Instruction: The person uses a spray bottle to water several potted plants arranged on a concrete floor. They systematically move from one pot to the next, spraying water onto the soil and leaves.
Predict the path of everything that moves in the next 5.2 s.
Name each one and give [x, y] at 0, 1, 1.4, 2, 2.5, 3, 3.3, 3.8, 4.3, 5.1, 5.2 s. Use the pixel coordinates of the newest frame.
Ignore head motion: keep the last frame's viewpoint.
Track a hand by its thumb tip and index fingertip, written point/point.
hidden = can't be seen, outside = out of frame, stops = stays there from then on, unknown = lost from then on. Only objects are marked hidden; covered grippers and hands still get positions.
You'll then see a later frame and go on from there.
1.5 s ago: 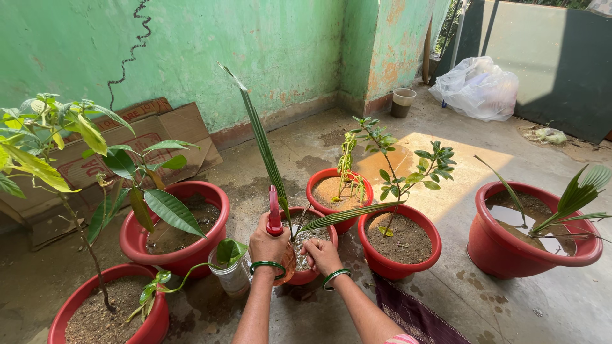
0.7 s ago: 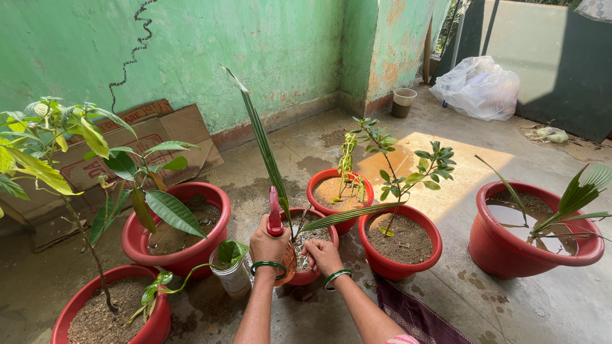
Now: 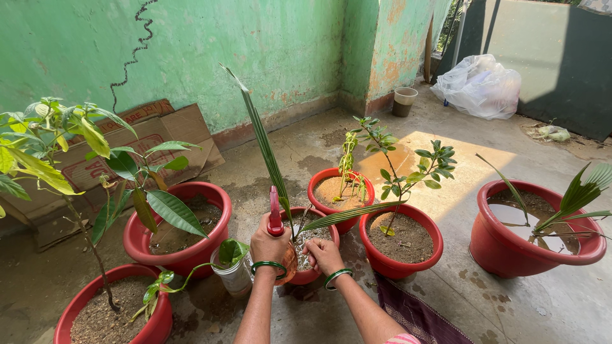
orange spray bottle with red trigger: [280, 244] [280, 243] [277, 241] [270, 236] [271, 236] [271, 236] [271, 236] [273, 237] [280, 239] [300, 239] [303, 237]
left hand: [287, 227]/[278, 214] [288, 227]/[279, 217] [287, 227]/[281, 214] [278, 226]/[273, 215] [280, 225]/[273, 220] [282, 226]/[273, 209] [282, 226]/[273, 215] [283, 226]/[274, 215] [291, 226]/[282, 213] [310, 226]/[294, 212] [313, 229]/[293, 210]
right hand: [308, 241]/[306, 254] [308, 241]/[306, 255] [309, 241]/[306, 254] [309, 241]/[307, 254] [309, 242]/[306, 255] [309, 241]/[307, 254] [309, 242]/[307, 255] [308, 242]/[307, 255] [305, 246]/[304, 257] [291, 234]/[297, 203] [289, 235]/[299, 200]

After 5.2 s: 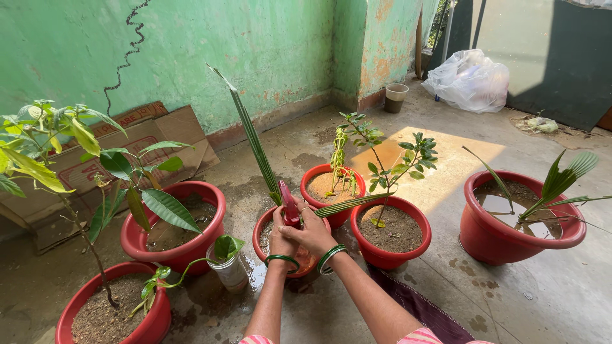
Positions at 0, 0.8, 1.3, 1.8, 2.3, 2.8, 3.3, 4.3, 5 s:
orange spray bottle with red trigger: [295, 231] [305, 231] [309, 229] [310, 230] [310, 230] [310, 229] [310, 229] [310, 227] [315, 227]
left hand: [305, 223]/[286, 205] [321, 237]/[296, 215] [319, 250]/[289, 218] [298, 285]/[280, 255] [294, 287]/[281, 260] [294, 287]/[282, 260] [294, 288]/[282, 260] [294, 287]/[283, 260] [293, 293]/[283, 258]
right hand: [281, 229]/[290, 195] [292, 220]/[291, 213] [294, 221]/[291, 211] [297, 218]/[295, 207] [298, 218]/[294, 208] [298, 218]/[297, 208] [297, 215]/[298, 210] [297, 217]/[295, 204] [304, 219]/[301, 209]

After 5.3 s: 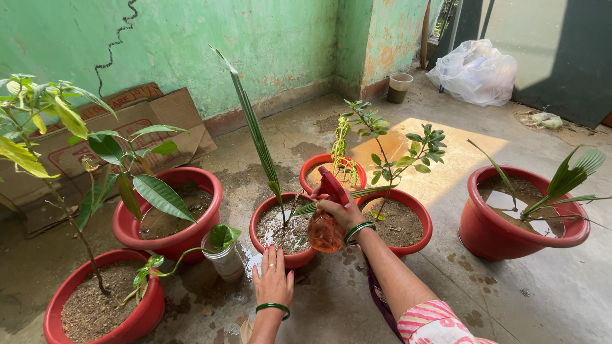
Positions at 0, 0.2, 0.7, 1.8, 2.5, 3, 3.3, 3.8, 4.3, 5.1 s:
orange spray bottle with red trigger: [327, 213] [327, 213] [326, 214] [318, 215] [313, 219] stops
left hand: [290, 273]/[278, 248] [284, 260]/[273, 244] [262, 237]/[244, 229] [258, 242]/[249, 241] [277, 235]/[259, 220] [271, 224]/[253, 215] [272, 225]/[254, 216] [278, 226]/[256, 216] [279, 234]/[260, 220] [280, 242]/[263, 228]
right hand: [317, 204]/[315, 196] [317, 204]/[315, 197] [316, 205]/[314, 195] [306, 203]/[306, 193] [298, 205]/[298, 201] [295, 203]/[295, 199] stops

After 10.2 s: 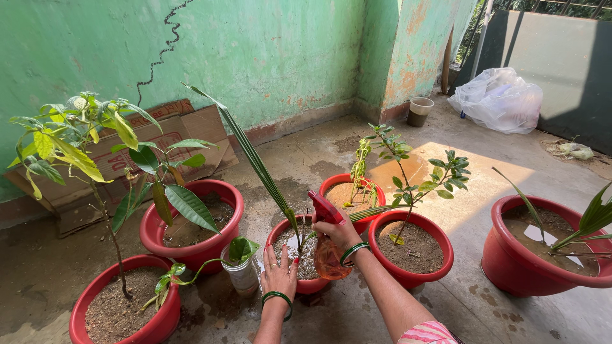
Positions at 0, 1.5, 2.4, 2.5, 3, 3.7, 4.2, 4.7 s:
left hand: [297, 260]/[283, 246] [296, 261]/[284, 247] [297, 262]/[283, 247] [297, 262]/[282, 246] [296, 269]/[276, 251] stops

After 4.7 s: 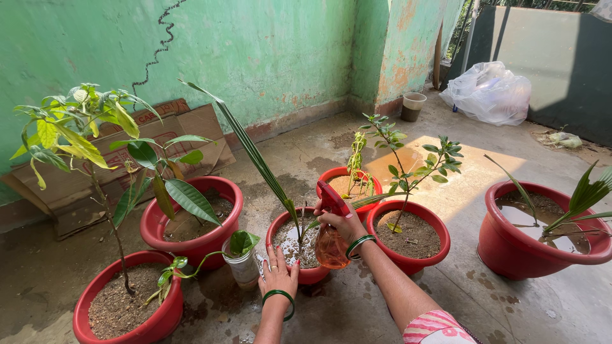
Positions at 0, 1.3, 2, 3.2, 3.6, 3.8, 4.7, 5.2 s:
left hand: [297, 263]/[277, 247] [307, 287]/[294, 260] [307, 286]/[295, 259] [307, 286]/[296, 260] [309, 283]/[299, 257] stops
right hand: [319, 217]/[319, 210] [309, 214]/[308, 208] stops

